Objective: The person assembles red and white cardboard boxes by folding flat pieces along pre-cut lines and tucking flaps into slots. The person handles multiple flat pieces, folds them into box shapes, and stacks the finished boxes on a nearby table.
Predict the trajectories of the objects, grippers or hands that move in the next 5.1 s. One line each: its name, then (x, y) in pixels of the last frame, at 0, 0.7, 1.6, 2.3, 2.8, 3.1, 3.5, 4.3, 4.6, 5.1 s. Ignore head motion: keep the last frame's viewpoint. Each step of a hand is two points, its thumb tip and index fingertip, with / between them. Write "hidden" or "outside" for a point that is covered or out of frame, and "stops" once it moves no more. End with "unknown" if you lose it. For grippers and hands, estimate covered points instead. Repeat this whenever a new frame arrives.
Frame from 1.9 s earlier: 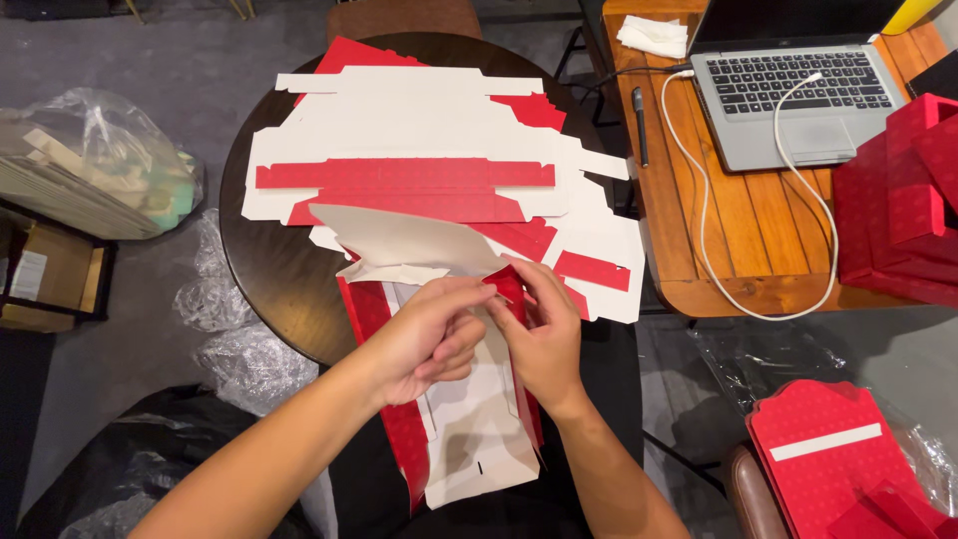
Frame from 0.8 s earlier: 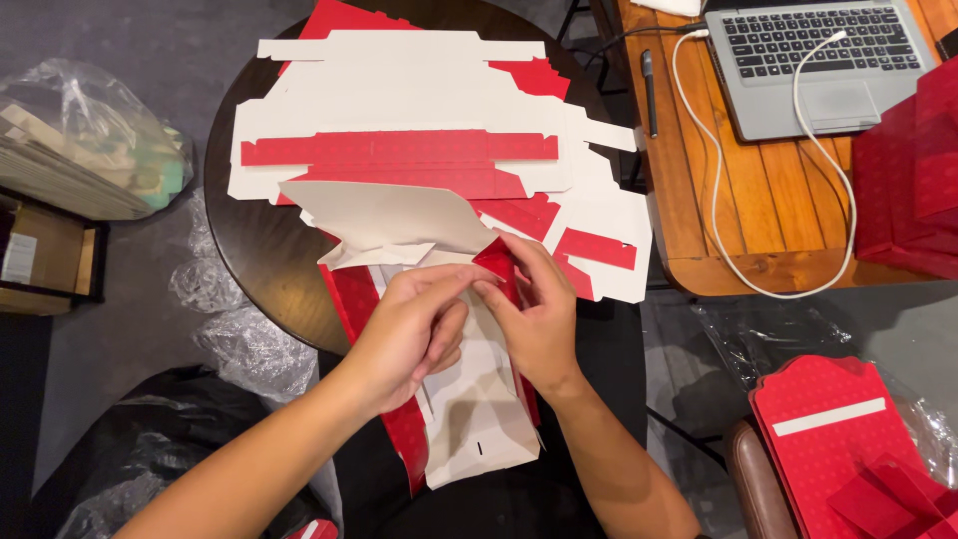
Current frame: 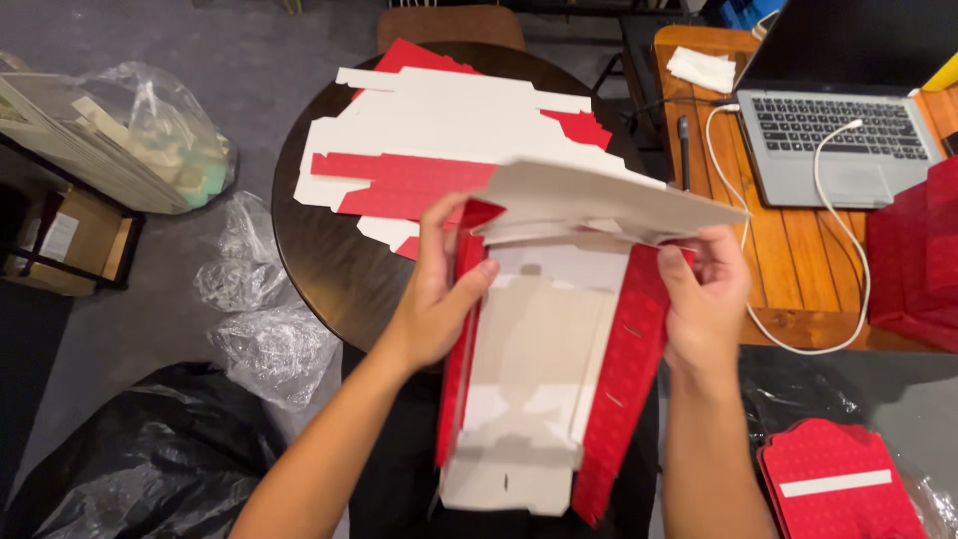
red and white cardboard box: (542, 337) (516, 368) (499, 344) (496, 357) (500, 354) (496, 356) (497, 354) (539, 357) (550, 357) (589, 368)
left hand: (486, 266)/(467, 201) (463, 254)/(453, 221) (440, 243)/(443, 191) (439, 242)/(449, 210) (443, 241)/(451, 201) (442, 241)/(448, 211) (450, 242)/(456, 213) (538, 273)/(516, 246) (546, 303)/(519, 274) (561, 369)/(526, 320)
right hand: (660, 246)/(676, 229) (588, 250)/(584, 241) (556, 261)/(560, 227) (562, 260)/(559, 235) (558, 262)/(548, 220) (557, 262)/(551, 226) (552, 258)/(550, 222) (620, 250)/(645, 243) (631, 258)/(648, 253) (676, 297)/(699, 273)

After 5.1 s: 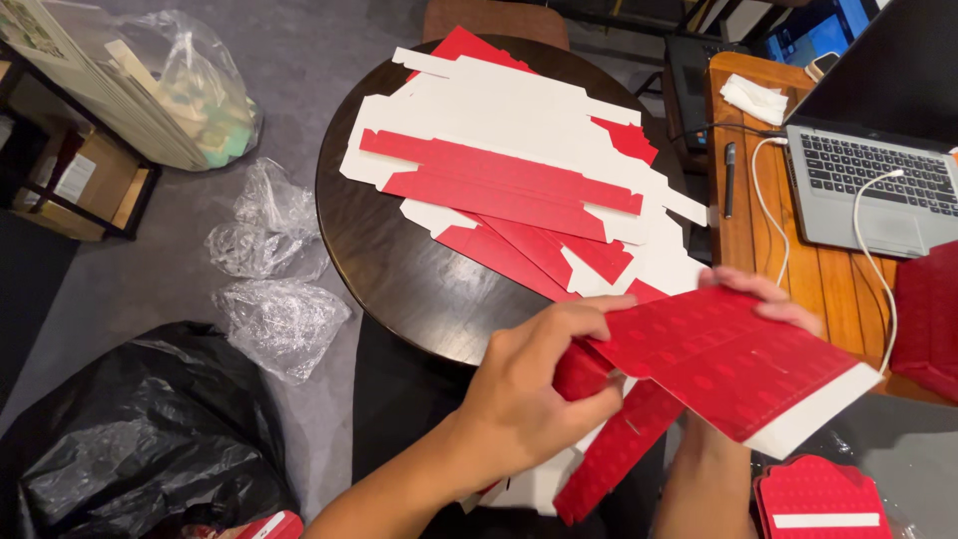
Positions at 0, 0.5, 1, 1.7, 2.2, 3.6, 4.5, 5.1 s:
red and white cardboard box: (644, 382) (726, 422) (735, 471) (724, 460) (716, 449) (558, 372) (534, 357) (539, 363)
left hand: (622, 380)/(599, 327) (663, 442)/(644, 390) (670, 500)/(677, 463) (661, 478)/(665, 443) (651, 462)/(646, 428) (467, 250)/(460, 238) (514, 230)/(489, 232) (515, 227)/(526, 214)
right hand: (734, 323)/(757, 302) outside/(688, 430) outside (698, 538)/(656, 517) (690, 529)/(623, 431) (603, 383)/(641, 333) (596, 245)/(598, 240) (597, 245)/(592, 240)

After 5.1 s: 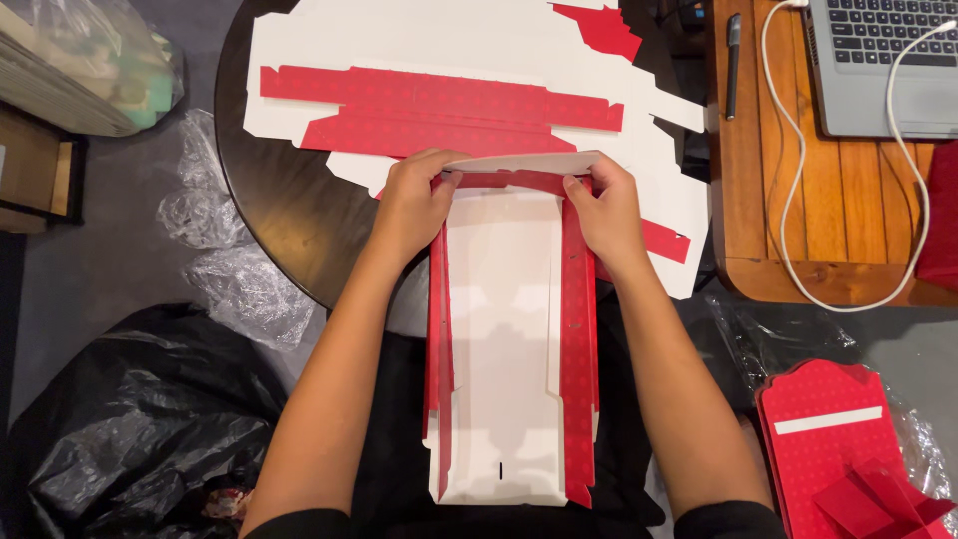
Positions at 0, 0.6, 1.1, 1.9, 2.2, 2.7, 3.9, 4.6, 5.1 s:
left hand: (461, 169)/(472, 151) (440, 192)/(468, 177) (473, 218)/(469, 194) (501, 225)/(493, 180) (503, 219)/(498, 178) (512, 201)/(489, 191) (485, 183)/(488, 177) (506, 198)/(489, 174) (495, 195)/(491, 171)
right hand: (563, 175)/(558, 169) (591, 195)/(560, 176) (559, 199)/(557, 176) (537, 218)/(546, 181) (525, 215)/(532, 184) (526, 202)/(537, 190) (531, 190)/(532, 188) (508, 203)/(530, 183) (534, 206)/(539, 183)

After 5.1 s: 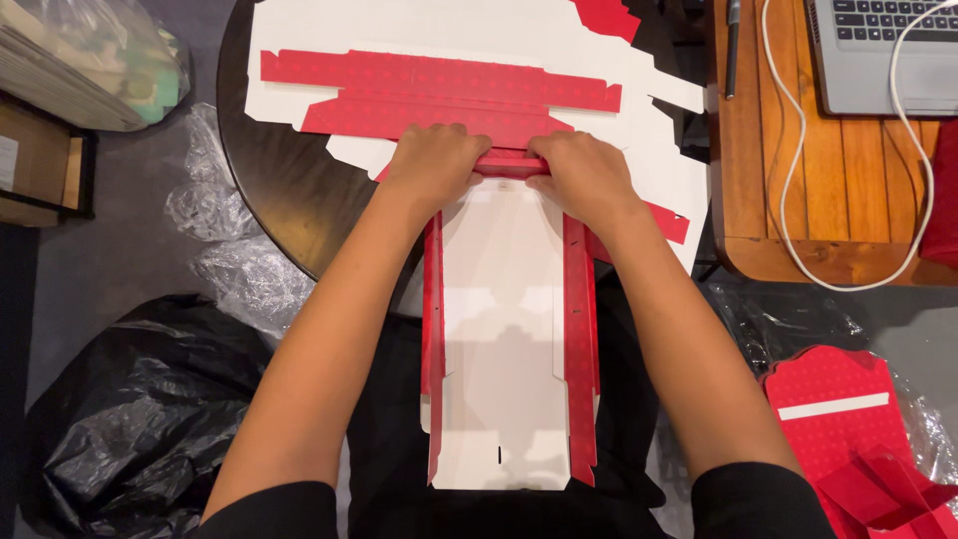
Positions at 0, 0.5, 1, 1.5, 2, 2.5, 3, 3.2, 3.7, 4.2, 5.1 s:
red and white cardboard box: (506, 314) (504, 311) (503, 315) (500, 315) (532, 286) (569, 296) (581, 370) (574, 374) (608, 391) (612, 391) (603, 392)
left hand: (491, 172)/(486, 148) (505, 194)/(477, 162) (447, 155)/(463, 151) (432, 179)/(441, 159) (481, 166)/(486, 142) (431, 272)/(417, 195) (455, 361)/(430, 295) (461, 350)/(438, 303) (476, 350)/(468, 299) (480, 340)/(467, 305) (481, 341)/(470, 303)
right hand: (530, 183)/(535, 161) (542, 184)/(537, 164) (568, 171)/(549, 156) (572, 181)/(548, 163) (564, 134)/(539, 111) (608, 332)/(623, 311) (677, 369)/(688, 319) (668, 347)/(674, 325) (539, 343)/(527, 329) (515, 332)/(504, 330) (513, 338)/(512, 353)

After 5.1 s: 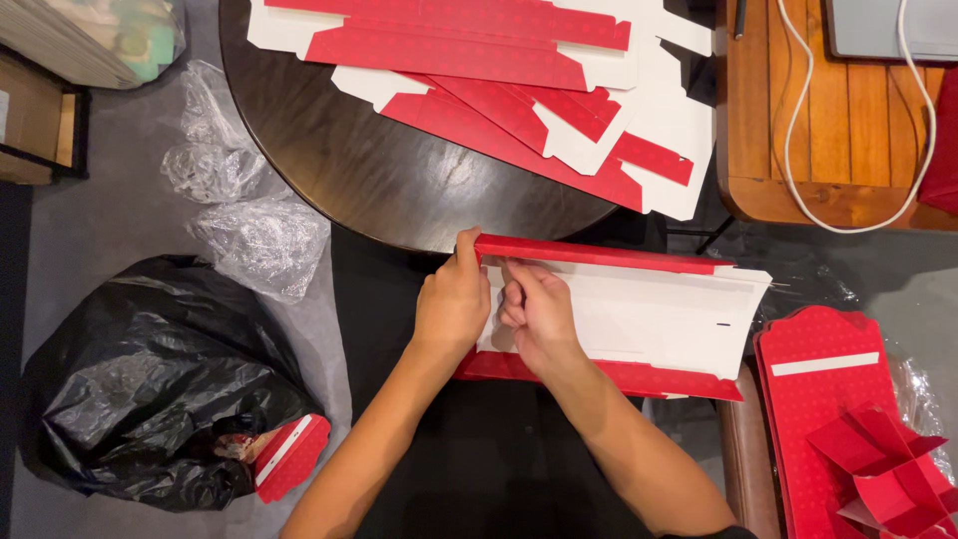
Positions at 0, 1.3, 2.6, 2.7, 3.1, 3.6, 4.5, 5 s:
red and white cardboard box: (602, 316) (619, 282) (593, 179) (598, 184) (600, 180) (596, 175) (580, 215) (531, 245)
left hand: (483, 268)/(472, 230) (467, 283)/(464, 257) (447, 214)/(436, 163) (449, 218)/(437, 164) (448, 210)/(437, 162) (461, 237)/(441, 177) (408, 279)/(423, 208) (460, 191)/(445, 114)
right hand: (515, 267)/(513, 280) (532, 340)/(531, 305) (476, 229)/(475, 223) (475, 230)/(472, 222) (476, 235)/(469, 226) (471, 213)/(480, 196) (614, 285)/(671, 227) (592, 243)/(637, 179)

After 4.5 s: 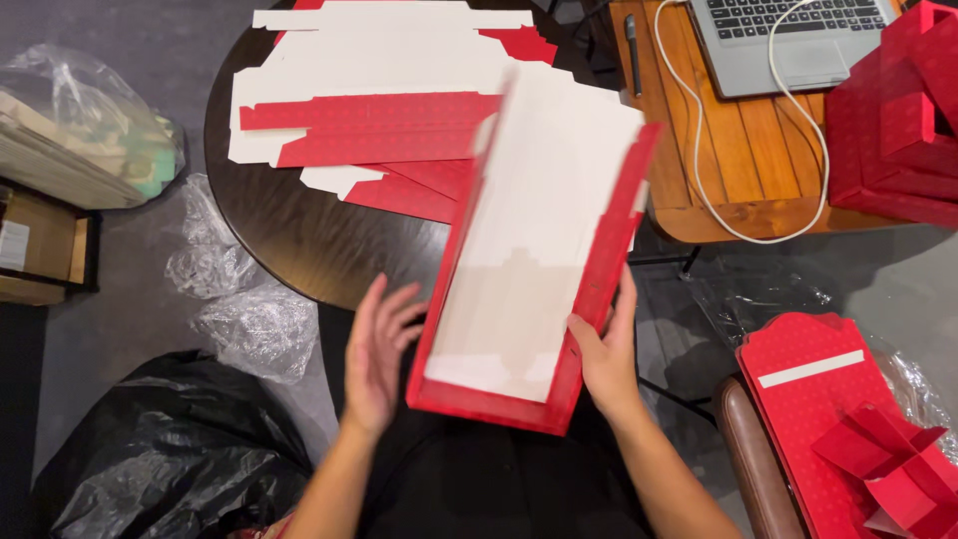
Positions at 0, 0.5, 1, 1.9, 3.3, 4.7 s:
red and white cardboard box: (531, 262) (489, 295) (485, 290) (486, 294) (485, 317) (486, 324)
left hand: (376, 341)/(388, 277) (419, 257)/(396, 195) (422, 251)/(402, 199) (430, 224)/(430, 175) (467, 219)/(477, 204) (470, 219)/(474, 211)
right hand: (572, 320)/(613, 261) (546, 286)/(574, 224) (501, 288)/(498, 272) (542, 200)/(555, 159) (509, 207)/(499, 178) (506, 218)/(494, 189)

